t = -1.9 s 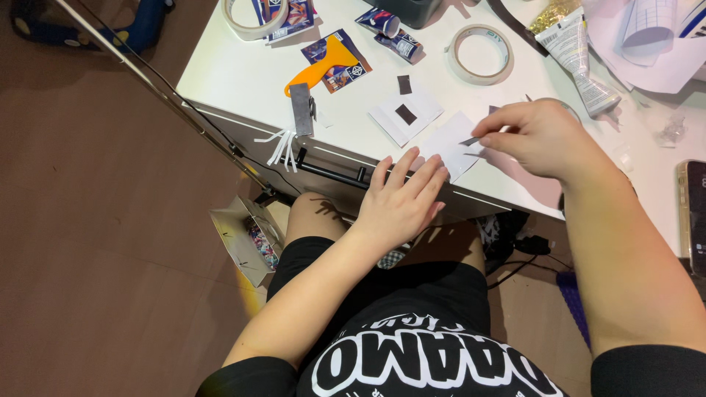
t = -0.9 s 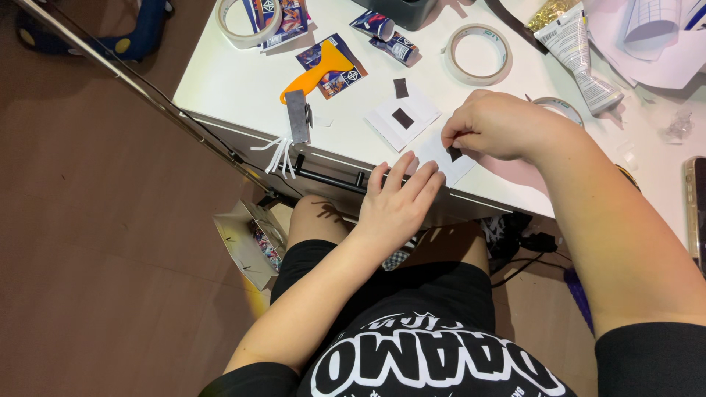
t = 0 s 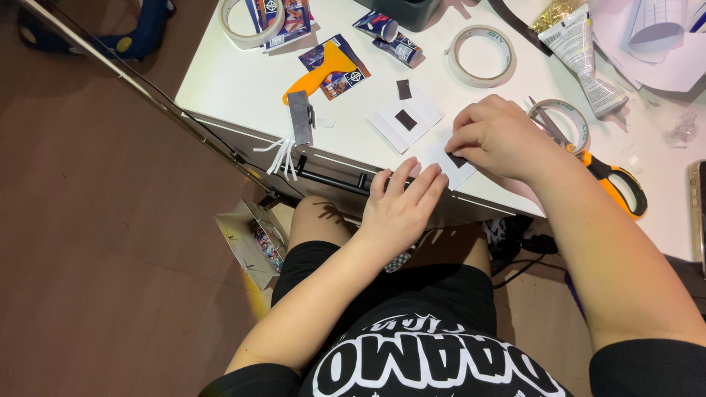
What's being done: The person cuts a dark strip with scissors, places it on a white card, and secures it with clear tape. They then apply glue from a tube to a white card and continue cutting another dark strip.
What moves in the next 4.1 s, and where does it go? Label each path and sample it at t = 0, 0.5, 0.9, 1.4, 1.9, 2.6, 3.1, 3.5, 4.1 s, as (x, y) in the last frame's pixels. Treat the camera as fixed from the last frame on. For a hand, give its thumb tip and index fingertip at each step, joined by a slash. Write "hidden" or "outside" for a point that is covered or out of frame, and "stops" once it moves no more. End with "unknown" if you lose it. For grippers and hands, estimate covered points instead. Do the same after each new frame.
thin white tape roll: (558, 128) (558, 128) (558, 128) (558, 128) (558, 128) (588, 124) (568, 186) (620, 162) (612, 169)
left hand: (425, 188)/(442, 176) (426, 189)/(443, 176) (426, 189)/(443, 177) (426, 188)/(443, 176) (424, 191)/(443, 176) (436, 192)/(449, 172) (512, 204)/(511, 195) (519, 162)/(514, 159) (494, 117)/(493, 119)
right hand: (458, 151)/(453, 147) (459, 161)/(455, 147) (462, 158)/(464, 147) (462, 161)/(456, 145) (460, 138)/(460, 134) (584, 156)/(584, 149) (548, 210)/(545, 192) (536, 163)/(552, 162) (540, 163)/(558, 158)

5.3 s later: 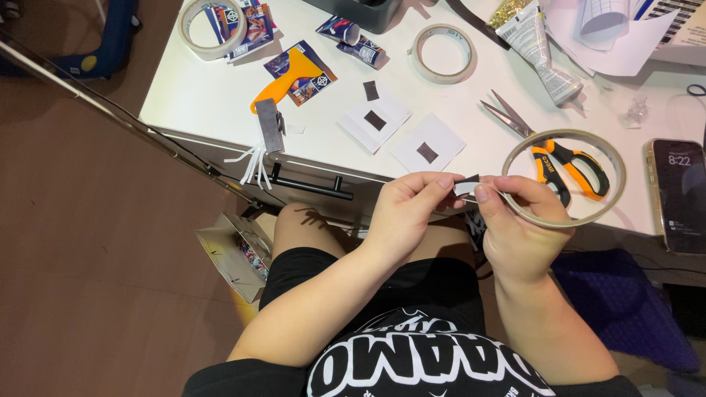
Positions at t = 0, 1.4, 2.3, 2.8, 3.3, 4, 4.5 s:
small dark piece with white tape backing: (467, 185) (451, 197) (447, 181) (453, 195) (445, 136) (443, 130) (443, 130)
small dark piece with white tape backing: (371, 90) (371, 90) (371, 90) (371, 90) (371, 90) (370, 81) (390, 130)
thin white tape roll: (564, 179) (528, 205) (590, 204) (538, 194) (518, 113) (532, 130) (524, 163)
left hand: (451, 178)/(460, 177) (446, 200)/(448, 195) (437, 184)/(453, 173) (447, 203)/(441, 197) (385, 108)/(388, 96) (373, 86)/(367, 77) (445, 144)/(443, 135)
right hand: (477, 183)/(501, 180) (453, 196)/(467, 194) (520, 203)/(524, 179) (461, 195)/(481, 184) (452, 137)/(455, 117) (533, 125)/(495, 118) (519, 178)/(501, 170)

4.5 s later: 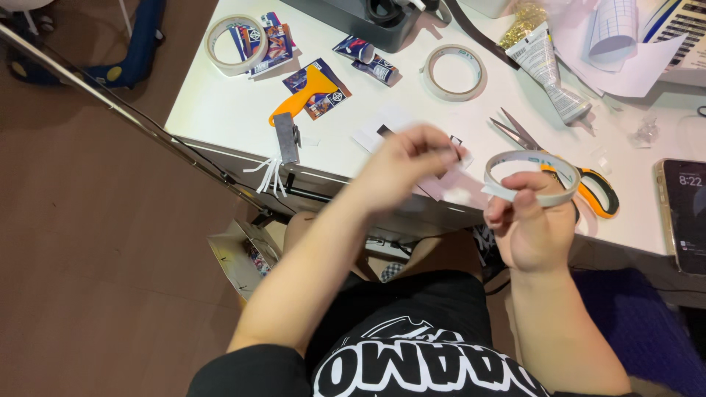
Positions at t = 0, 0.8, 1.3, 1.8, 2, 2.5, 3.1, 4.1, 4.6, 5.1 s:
small dark piece with white tape backing: (401, 143) (433, 229) (441, 239) (439, 239) (439, 237) (450, 233) (444, 237) (468, 237) (426, 223) (436, 228)
thin white tape roll: (532, 179) (521, 202) (495, 208) (494, 209) (491, 212) (524, 216) (494, 198) (525, 213) (561, 162) (538, 142)
left hand: (454, 158)/(453, 149) (429, 232)/(448, 214) (433, 234)/(452, 226) (431, 242)/(452, 227) (438, 248)/(453, 226) (448, 243)/(456, 223) (454, 245)/(459, 231) (465, 232)/(473, 231) (424, 228)/(436, 215) (431, 234)/(432, 232)
right hand: (526, 192)/(509, 184) (464, 230)/(477, 222) (449, 240)/(459, 226) (448, 234)/(457, 226) (445, 235)/(455, 228) (457, 227)/(472, 231) (467, 224)/(471, 218) (486, 234)/(490, 236) (523, 180)/(536, 184) (476, 205)/(475, 205)

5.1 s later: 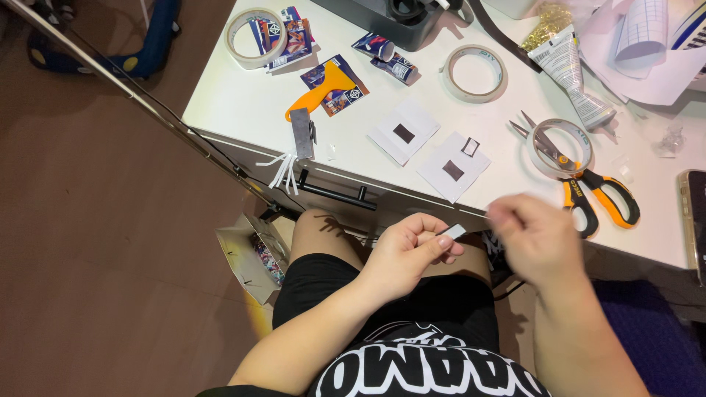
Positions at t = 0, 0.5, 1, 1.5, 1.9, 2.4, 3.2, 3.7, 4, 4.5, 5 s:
small dark piece with white tape backing: (453, 233) (457, 238) (414, 129) (398, 101) (397, 101) (396, 101) (396, 102) (389, 89) (413, 108) (394, 109) (387, 108)
white creased card: (403, 132) (403, 132) (403, 132) (403, 132) (403, 132) (403, 132) (403, 132) (403, 132) (403, 132) (392, 131) (382, 128)
left hand: (447, 238)/(448, 236) (451, 238)/(454, 236) (402, 134)/(403, 125) (386, 108)/(386, 101) (395, 107)/(400, 96) (436, 202)/(431, 179) (390, 111)/(388, 99) (383, 96)/(382, 90) (407, 112)/(404, 102) (382, 125)/(387, 114) (444, 201)/(444, 180)
right hand: (495, 211)/(492, 211) (464, 223)/(456, 244) (505, 166)/(504, 183) (500, 167)/(500, 182) (506, 167)/(499, 183) (517, 167)/(508, 176) (498, 167)/(499, 171) (498, 167)/(499, 174) (496, 167)/(499, 172) (495, 166)/(497, 174) (497, 167)/(494, 167)

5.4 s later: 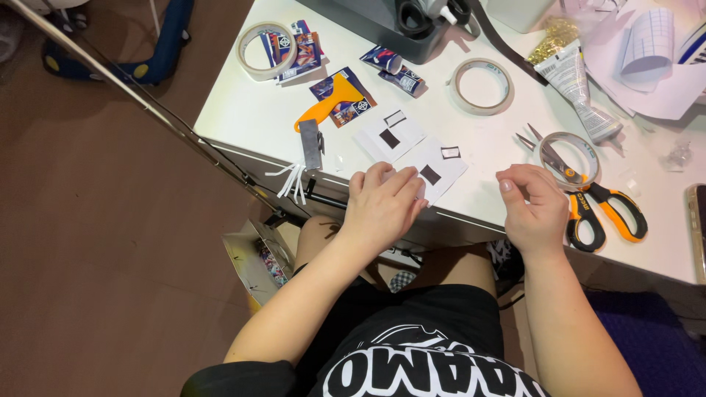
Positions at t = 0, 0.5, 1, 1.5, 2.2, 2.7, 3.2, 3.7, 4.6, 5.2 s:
thin white tape roll: (567, 161) (567, 161) (567, 161) (567, 161) (567, 161) (567, 161) (604, 153) stops
orange plastic scraper: (332, 100) (332, 100) (332, 100) (332, 100) (337, 86) (316, 74) hidden hidden (318, 77) (324, 74)
white creased card: hidden hidden hidden hidden hidden (346, 72) (349, 56) (360, 64) (528, 150) (525, 150)
left hand: (422, 198)/(420, 180) (421, 197)/(419, 178) (412, 193)/(413, 177) (340, 126)/(333, 125) (342, 114)/(339, 107) (338, 84)/(331, 91) (326, 63)/(320, 64) (330, 76)/(325, 87) (305, 87)/(302, 83) (301, 86)/(307, 73)
right hand: (504, 177)/(502, 179) (501, 179)/(500, 181) (506, 179)/(503, 180) (498, 181)/(505, 181) (503, 178)/(503, 181) (536, 159)/(532, 152) (563, 160)/(557, 150) (542, 155)/(545, 156) (547, 162)/(564, 146) (546, 162)/(562, 146)

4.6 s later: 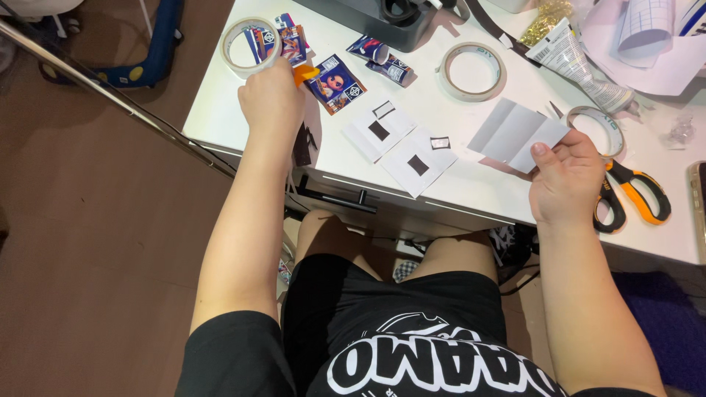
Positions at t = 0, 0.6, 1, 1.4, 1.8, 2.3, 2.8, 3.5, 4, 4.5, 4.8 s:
small dark rectangular piece: (418, 164) (418, 164) (418, 164) (418, 164) (418, 164) (418, 164) (418, 164) (403, 163) (404, 158) stops
orange plastic scraper: (302, 74) (308, 70) (323, 55) (344, 70) (319, 74) stops
white creased card: (418, 161) (418, 161) (418, 161) (418, 161) (418, 161) (418, 161) (418, 161) (411, 160) (409, 149) stops
white creased card: (517, 136) (516, 135) (515, 138) (520, 157) (512, 170) (517, 168) (513, 168) (500, 174) (473, 185) stops
left hand: (290, 84)/(287, 81) (286, 84)/(292, 70) (303, 82)/(310, 71) (326, 94)/(333, 78) (365, 128)/(376, 121) (389, 154)/(384, 120) (384, 146)/(387, 122) (398, 169)/(396, 154) (424, 175)/(413, 145) (469, 206)/(468, 200) (467, 204)/(466, 199)
right hand: (538, 147)/(554, 130) (537, 147)/(553, 129) (535, 150)/(554, 131) (541, 146)/(555, 128) (534, 151)/(542, 135) (537, 149)/(544, 133) (535, 148)/(544, 132) (523, 153)/(534, 131) (492, 168)/(503, 145) (498, 168)/(502, 157) (491, 230)/(482, 210)

